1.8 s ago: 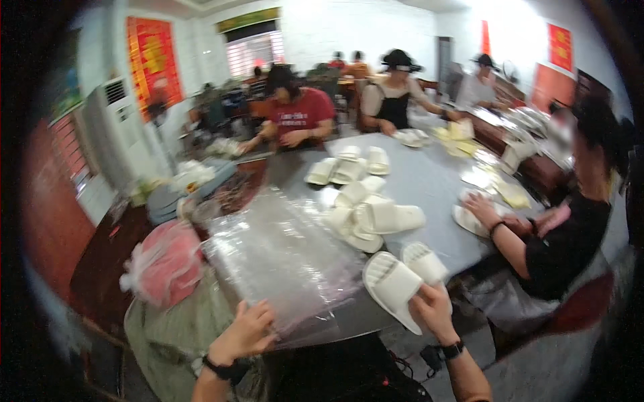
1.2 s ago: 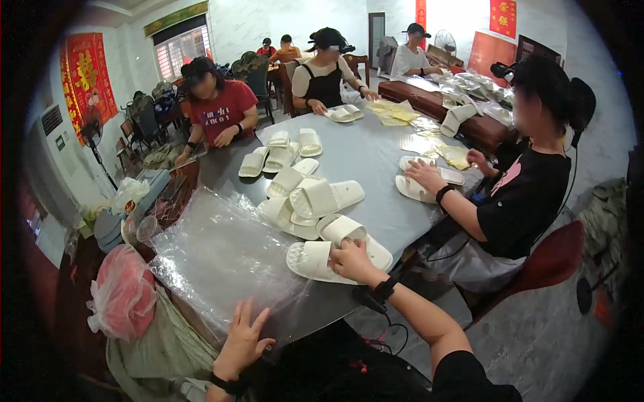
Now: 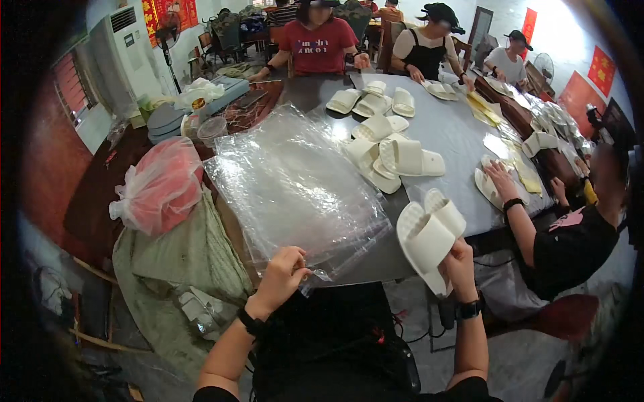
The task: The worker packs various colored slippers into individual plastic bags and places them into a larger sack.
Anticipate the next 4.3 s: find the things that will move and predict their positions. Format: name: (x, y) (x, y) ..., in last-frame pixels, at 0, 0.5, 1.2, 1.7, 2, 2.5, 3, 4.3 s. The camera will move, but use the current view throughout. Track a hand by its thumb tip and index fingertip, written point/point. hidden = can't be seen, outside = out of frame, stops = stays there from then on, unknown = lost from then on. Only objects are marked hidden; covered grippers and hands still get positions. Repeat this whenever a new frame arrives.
pair of white slippers: (431, 236) (373, 279) (338, 202) (340, 208) (340, 208) (340, 208) (340, 208) (130, 310)
clear plastic bag: (300, 201) (307, 195) (328, 200) (335, 220) (339, 227) (341, 230) (334, 219) (134, 303)
left hand: (305, 269)/(300, 263) (316, 266)/(320, 256) (336, 294)/(361, 277) (321, 300)/(334, 267) (304, 299)/(325, 276) (290, 301)/(311, 285) (291, 271)/(296, 259) (161, 334)/(150, 319)
right hand: (439, 247)/(435, 238) (373, 290)/(366, 283) (323, 206)/(328, 203) (378, 278)/(373, 252) (438, 279)/(424, 260) (414, 266)/(396, 258) (402, 249)/(404, 237) (321, 299)/(311, 298)

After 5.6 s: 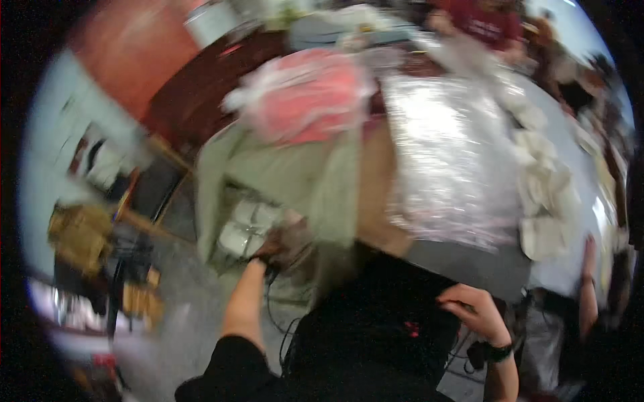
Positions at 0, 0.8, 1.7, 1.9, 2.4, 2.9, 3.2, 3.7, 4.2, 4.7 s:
pair of white slippers: (594, 255) (594, 255) (541, 234) (538, 231) (536, 233) (535, 219) (526, 224) (523, 223) (520, 224) (524, 250)
left hand: (288, 248)/(286, 227) (192, 278)/(186, 277) (433, 232)/(452, 207) (427, 236)/(444, 211) (413, 253)/(431, 234) (413, 242)/(431, 224) (414, 241)/(428, 225) (414, 237)/(430, 224) (408, 231)/(435, 227) (410, 231)/(432, 227)
right hand: (445, 305)/(442, 299) (416, 313)/(410, 302) (540, 233)/(555, 218) (538, 220)/(557, 202) (536, 221)/(536, 212) (544, 234)/(546, 221) (516, 234)/(522, 214) (521, 235)/(524, 224) (505, 230)/(503, 222) (524, 254)/(524, 246)

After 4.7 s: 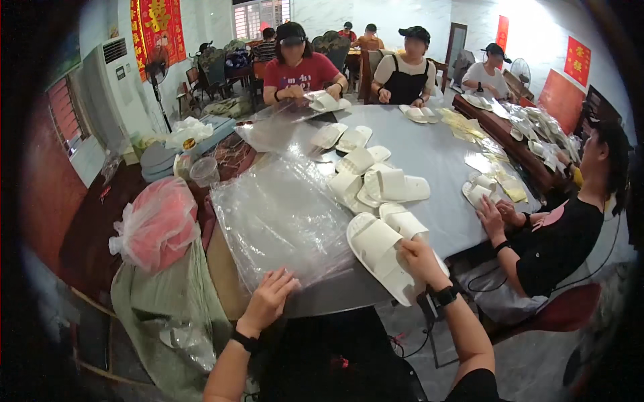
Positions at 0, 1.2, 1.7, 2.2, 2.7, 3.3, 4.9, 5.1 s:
pair of white slippers: (395, 249) (416, 261) (418, 265) (408, 266) (409, 272) stops
clear plastic bag: (282, 221) (292, 229) (294, 235) (288, 225) (273, 216) (276, 226) (287, 241) (290, 234)
left hand: (282, 293)/(296, 281) (306, 292)/(303, 275) (269, 265)/(276, 268) (259, 269)/(256, 267) (249, 247)/(250, 239) (290, 271)/(293, 266) (281, 295)/(278, 291) (268, 270)/(264, 273)
right hand: (402, 251)/(397, 245) (431, 273)/(431, 262) (434, 283)/(431, 270) (415, 284)/(415, 276) (413, 288)/(413, 278) (424, 289)/(421, 278) (425, 290)/(422, 280) (426, 287)/(424, 272)

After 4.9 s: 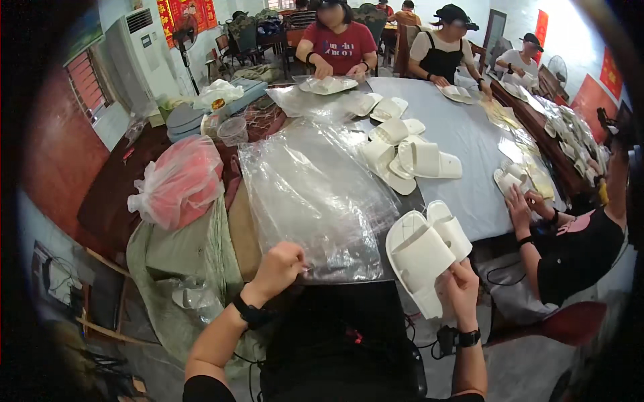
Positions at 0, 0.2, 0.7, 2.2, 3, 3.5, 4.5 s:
pair of white slippers: (428, 253) (430, 252) (442, 251) (358, 262) (357, 256) (330, 212) (343, 212)
clear plastic bag: (312, 206) (316, 199) (316, 207) (305, 198) (323, 194) (319, 212) (342, 221)
left hand: (300, 261)/(298, 256) (291, 233)/(286, 236) (336, 259)/(334, 253) (356, 252)/(360, 240) (358, 251)/(372, 235) (366, 277)/(380, 257) (340, 279)/(352, 250)
right hand: (446, 272)/(444, 262) (448, 270)/(447, 253) (458, 274)/(458, 257) (377, 269)/(367, 256) (351, 258)/(346, 247) (326, 225)/(322, 203) (403, 286)/(398, 266)

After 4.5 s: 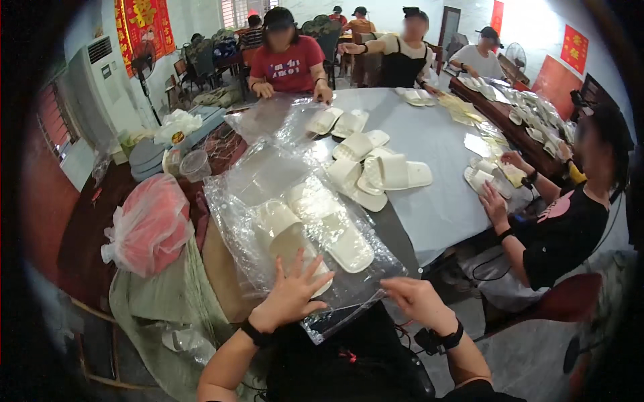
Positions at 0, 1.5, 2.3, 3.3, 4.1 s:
pair of white slippers: (314, 233) (314, 233) (315, 243) (133, 331) (172, 346)
clear plastic bag: (317, 246) (313, 242) (309, 242) (133, 336) (174, 342)
left hand: (325, 304)/(332, 274) (281, 296)/(281, 286) (333, 317)/(328, 279) (124, 370)/(121, 360) (183, 345)/(175, 339)
right hand: (390, 301)/(381, 283) (382, 264)/(385, 257) (378, 273)/(386, 283) (369, 251)/(363, 251) (370, 249)/(366, 248)

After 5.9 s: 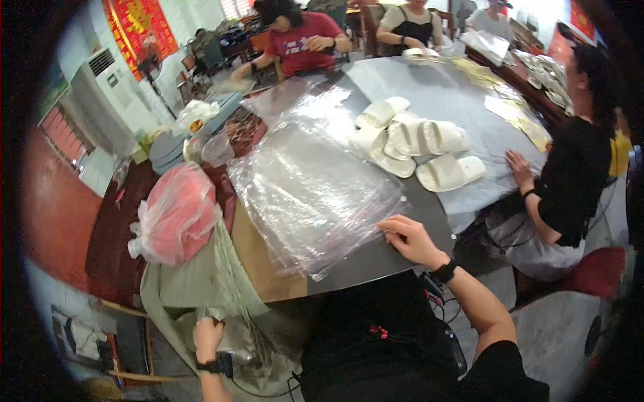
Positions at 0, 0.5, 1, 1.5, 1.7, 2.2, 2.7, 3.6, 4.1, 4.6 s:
pair of white slippers: (226, 342) (203, 343) stops
clear plastic bag: (231, 342) (208, 341) stops
pair of white slippers: (450, 172) (450, 172) (434, 168) (417, 182) (392, 214) (380, 220) (360, 232) (411, 223) (409, 262) (373, 295)
clear plastic bag: (314, 196) (314, 196) (314, 196) (314, 196) (314, 196) (314, 196) (314, 196) (314, 196) (295, 202) (293, 199)
left hand: (225, 322)/(217, 323) (283, 293)/(291, 271) (310, 271)/(307, 246) (313, 270)/(311, 253) (312, 270)/(313, 254) (296, 271)/(306, 255) (290, 274)/(303, 261) (298, 272)/(293, 255) (293, 269)/(292, 250) (289, 252)/(287, 240)
right hand: (389, 234)/(381, 225) (428, 172)/(426, 161) (417, 152)/(426, 134) (420, 176)/(412, 165) (396, 208)/(389, 194) (401, 221)/(388, 219) (393, 221)/(390, 224) (424, 222)/(415, 213) (429, 260)/(417, 250) (392, 291)/(377, 286)

